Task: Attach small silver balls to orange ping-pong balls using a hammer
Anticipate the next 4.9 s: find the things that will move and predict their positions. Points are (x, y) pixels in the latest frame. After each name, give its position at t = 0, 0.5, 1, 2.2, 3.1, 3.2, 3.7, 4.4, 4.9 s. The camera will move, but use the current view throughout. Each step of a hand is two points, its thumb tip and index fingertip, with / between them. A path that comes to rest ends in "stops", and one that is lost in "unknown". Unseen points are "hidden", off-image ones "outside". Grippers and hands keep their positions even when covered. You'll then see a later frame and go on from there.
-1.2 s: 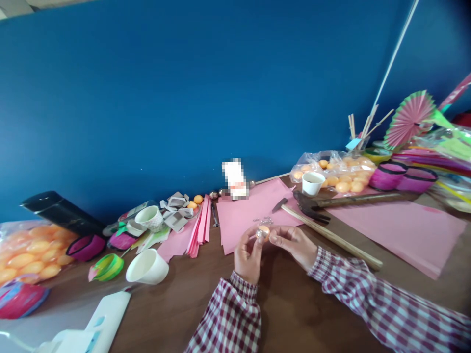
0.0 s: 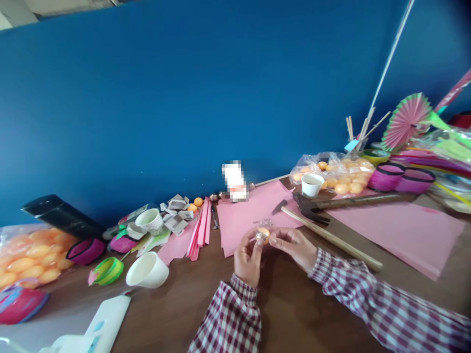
right hand: (272, 241)/(273, 245) (272, 240)/(274, 246) (272, 240)/(274, 246) (273, 241)/(268, 230) (272, 240)/(271, 236) (272, 240)/(272, 240) stops

